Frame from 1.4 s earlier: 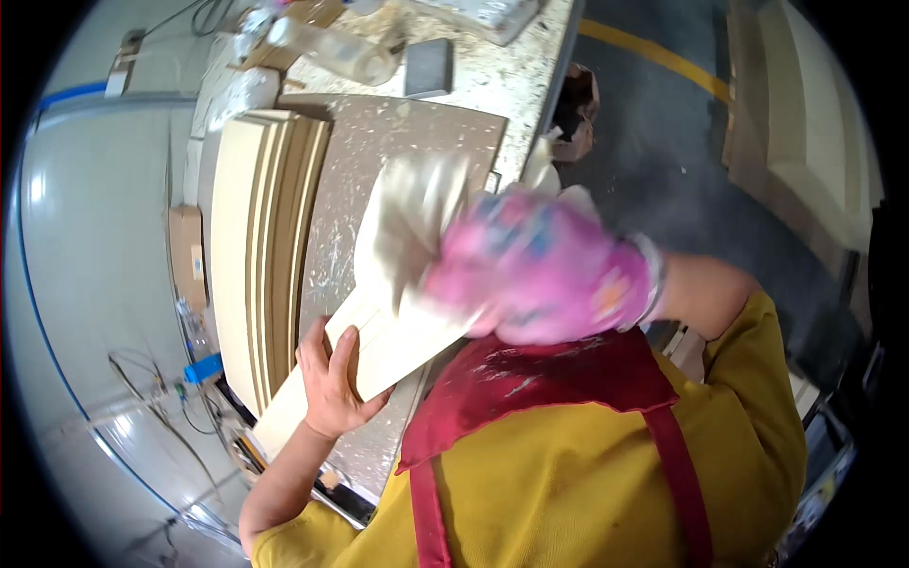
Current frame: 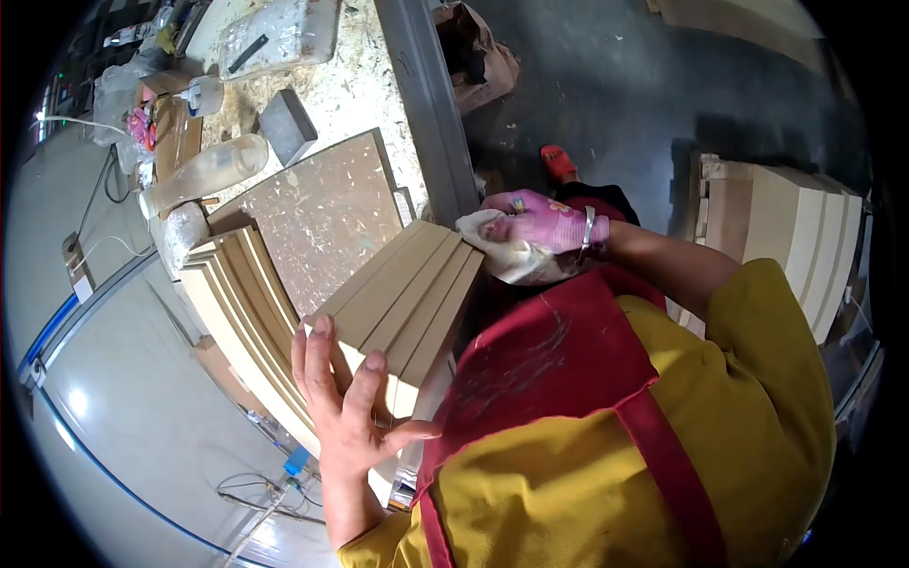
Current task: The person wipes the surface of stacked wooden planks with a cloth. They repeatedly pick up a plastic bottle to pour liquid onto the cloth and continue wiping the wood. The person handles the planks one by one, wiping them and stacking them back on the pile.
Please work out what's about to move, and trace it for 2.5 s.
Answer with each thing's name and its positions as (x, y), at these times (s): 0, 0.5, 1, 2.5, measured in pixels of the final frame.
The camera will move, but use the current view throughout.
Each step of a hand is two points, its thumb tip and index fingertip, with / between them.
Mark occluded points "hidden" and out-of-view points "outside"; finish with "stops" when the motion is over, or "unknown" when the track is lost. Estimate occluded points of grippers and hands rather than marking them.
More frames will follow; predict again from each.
white wiping cloth: (508, 253) (500, 234) (496, 259) (504, 273)
left hand: (443, 417)/(372, 349) (453, 419)/(376, 351) (424, 387)/(407, 341) (422, 222)/(413, 220)
right hand: (484, 231)/(477, 228) (495, 218)/(476, 207) (491, 260)/(482, 243) (478, 237)/(485, 246)

